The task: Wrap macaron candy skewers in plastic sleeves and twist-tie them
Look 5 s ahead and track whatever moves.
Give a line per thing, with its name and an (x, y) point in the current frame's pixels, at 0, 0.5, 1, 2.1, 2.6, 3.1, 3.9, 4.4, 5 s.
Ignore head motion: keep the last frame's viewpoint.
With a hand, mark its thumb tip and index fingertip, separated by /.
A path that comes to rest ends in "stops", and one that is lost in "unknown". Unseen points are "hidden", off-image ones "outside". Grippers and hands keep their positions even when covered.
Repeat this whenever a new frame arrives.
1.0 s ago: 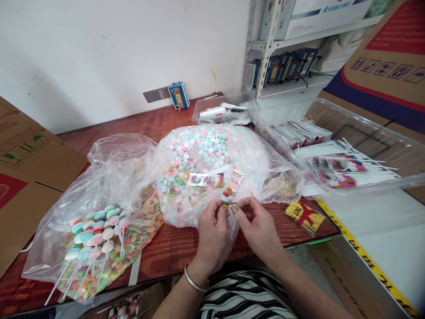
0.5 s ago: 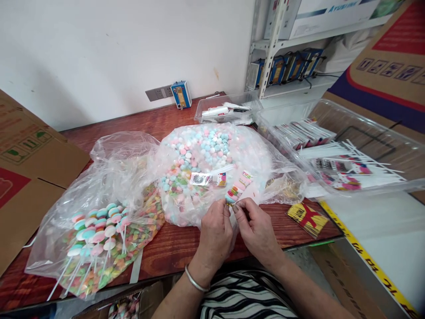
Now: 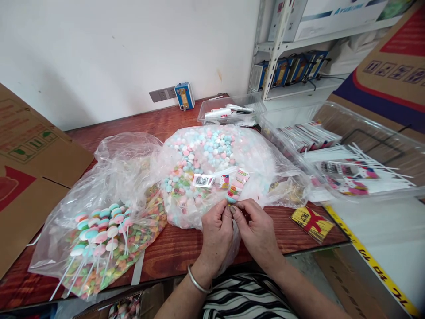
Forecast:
wrapped macaron candy skewer: (237, 186) (218, 250) (234, 263) hidden hidden hidden hidden hidden hidden
printed clear plastic sleeve: (211, 181) (211, 181) (211, 181) (210, 180) (213, 179) (210, 185) (230, 178) (223, 211) (219, 215)
gold twist tie: (230, 205) (232, 219) hidden hidden hidden hidden hidden hidden hidden
left hand: (231, 207)/(238, 211) (223, 210)/(233, 213) (184, 226)/(245, 236) unknown
right hand: (235, 209)/(232, 212) (235, 218)/(239, 225) (239, 226)/(242, 235) (224, 176)/(224, 171) (225, 176)/(224, 180) (223, 173)/(223, 181) (240, 174)/(240, 178) (233, 208)/(233, 207) (233, 218)/(231, 218)

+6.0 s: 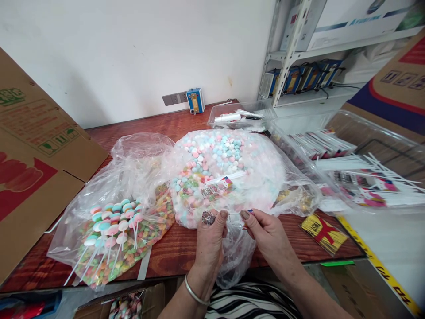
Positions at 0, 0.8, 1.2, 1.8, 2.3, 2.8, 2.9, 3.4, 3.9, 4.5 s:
printed clear plastic sleeve: (228, 219) (219, 213) (222, 216) (219, 216) (200, 219) outside outside (37, 316) (120, 240) (156, 226)
pastel macaron candy skewer: hidden hidden hidden hidden hidden hidden hidden (108, 214) (176, 229) (207, 232)
left hand: (224, 209)/(219, 226) (216, 205)/(215, 212) (220, 211)/(216, 210) (217, 207)/(216, 209) (198, 209)/(198, 210) outside outside (37, 305)/(47, 303) (117, 230)/(118, 231) (154, 218)/(158, 221)
right hand: (242, 214)/(247, 230) (255, 224)/(243, 218) (238, 216)/(230, 218) (235, 223)/(235, 224) (234, 228)/(228, 220) (127, 231)/(130, 235) (113, 230)/(119, 231) (120, 221)/(123, 229) (201, 244)/(209, 255) (240, 251)/(244, 264)

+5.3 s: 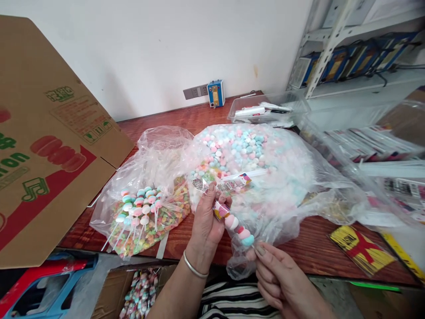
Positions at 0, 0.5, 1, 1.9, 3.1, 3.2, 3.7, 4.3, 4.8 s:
printed clear plastic sleeve: (211, 197) (217, 197) (221, 194) (223, 192) (226, 193) (230, 194) (226, 193) (228, 191) (224, 195)
pastel macaron candy skewer: (234, 224) (237, 219) (239, 215) (245, 215) (241, 211) (243, 210) (244, 210) (237, 207) (236, 212)
left hand: (214, 185)/(214, 186) (225, 186)/(223, 189) (225, 185)/(234, 185) (228, 186)/(235, 187) (233, 183)/(234, 189) (236, 185)/(238, 191) (237, 185)/(237, 190) (235, 185)/(235, 189) (214, 184)/(227, 190)
right hand: (256, 246)/(251, 261) (258, 248)/(253, 240) (258, 238)/(256, 249) (264, 239)/(261, 252) (262, 241)/(255, 234) (262, 235)/(258, 237) (270, 235)/(266, 249) (263, 240)/(258, 246) (260, 243)/(259, 257)

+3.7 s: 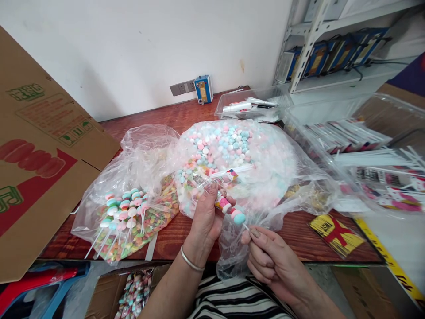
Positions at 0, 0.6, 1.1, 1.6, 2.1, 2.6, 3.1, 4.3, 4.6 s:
printed clear plastic sleeve: (210, 191) (211, 189) (208, 193) (208, 191) (214, 194) (216, 193) (220, 187) (220, 189) (213, 192)
pastel macaron candy skewer: (226, 206) (222, 204) (220, 209) (222, 209) (223, 209) (226, 210) (228, 200) (222, 193) (215, 196)
left hand: (219, 182)/(221, 187) (217, 183)/(218, 186) (198, 182)/(211, 188) (208, 182)/(213, 186) (216, 186)/(221, 187) (209, 183)/(222, 186) (224, 184)/(231, 183) (224, 184)/(230, 183) (209, 173)/(211, 171)
right hand: (251, 229)/(247, 243) (245, 234)/(242, 240) (242, 237)/(242, 250) (246, 239)/(243, 247) (247, 239)/(243, 243) (247, 243)/(243, 246) (247, 230)/(242, 235) (243, 217)/(239, 222) (241, 227)/(236, 234)

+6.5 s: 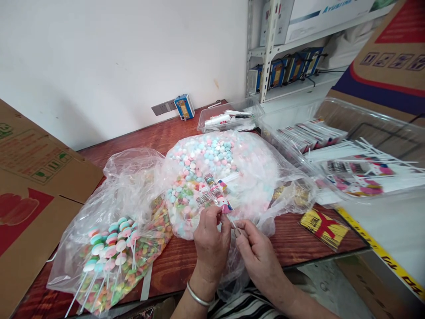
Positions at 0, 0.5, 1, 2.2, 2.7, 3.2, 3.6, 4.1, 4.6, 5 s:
printed clear plastic sleeve: (218, 193) (223, 194) (216, 196) (221, 197) (221, 199) (210, 201) (220, 201) (212, 198) (207, 199) (249, 212)
pastel macaron candy skewer: (219, 196) (225, 195) (218, 199) (222, 199) (222, 201) (212, 204) (222, 202) (214, 201) (208, 202) (250, 216)
left hand: (226, 216)/(223, 208) (231, 220)/(231, 217) (232, 215)/(233, 213) (228, 215)/(224, 217) (233, 220)/(232, 230) (229, 216)/(233, 215) (236, 219)/(242, 209) (228, 216)/(231, 214) (228, 228)/(224, 230) (264, 236)/(263, 233)
right hand: (238, 232)/(232, 234) (241, 227)/(236, 229) (237, 231)/(233, 236) (239, 230)/(238, 234) (240, 233)/(236, 235) (236, 229)/(235, 234) (240, 218)/(240, 227) (236, 230)/(236, 235) (261, 238)/(256, 248) (279, 227)/(274, 230)

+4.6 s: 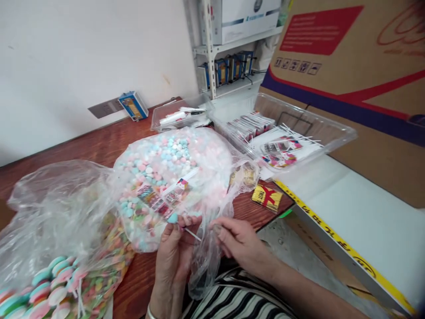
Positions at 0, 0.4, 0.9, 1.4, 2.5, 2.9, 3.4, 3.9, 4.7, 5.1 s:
printed clear plastic sleeve: (158, 204) (208, 204) (227, 197) (218, 195) (210, 189) (209, 190) (206, 189) (207, 219) (221, 266) (168, 271)
pastel macaron candy skewer: (161, 206) (209, 207) (226, 198) (217, 197) (210, 193) (208, 194) (206, 192) (207, 219) (219, 264) (167, 269)
gold twist tie: hidden hidden (214, 211) (208, 214) (211, 213) (209, 213) (205, 214) (214, 210) (187, 241) (169, 260)
left hand: (184, 227)/(182, 229) (222, 222)/(223, 219) (210, 216)/(216, 218) (200, 215)/(206, 210) (208, 214)/(210, 205) (202, 212)/(206, 214) (204, 213)/(206, 212) (184, 222)/(189, 219) (161, 265)/(216, 218) (177, 279)/(169, 227)
right hand: (217, 224)/(216, 235) (237, 209)/(234, 212) (228, 222)/(228, 228) (214, 218)/(215, 223) (216, 212)/(217, 219) (214, 215)/(214, 221) (206, 214)/(210, 219) (215, 213)/(219, 220) (204, 231)/(213, 234) (175, 263)/(173, 263)

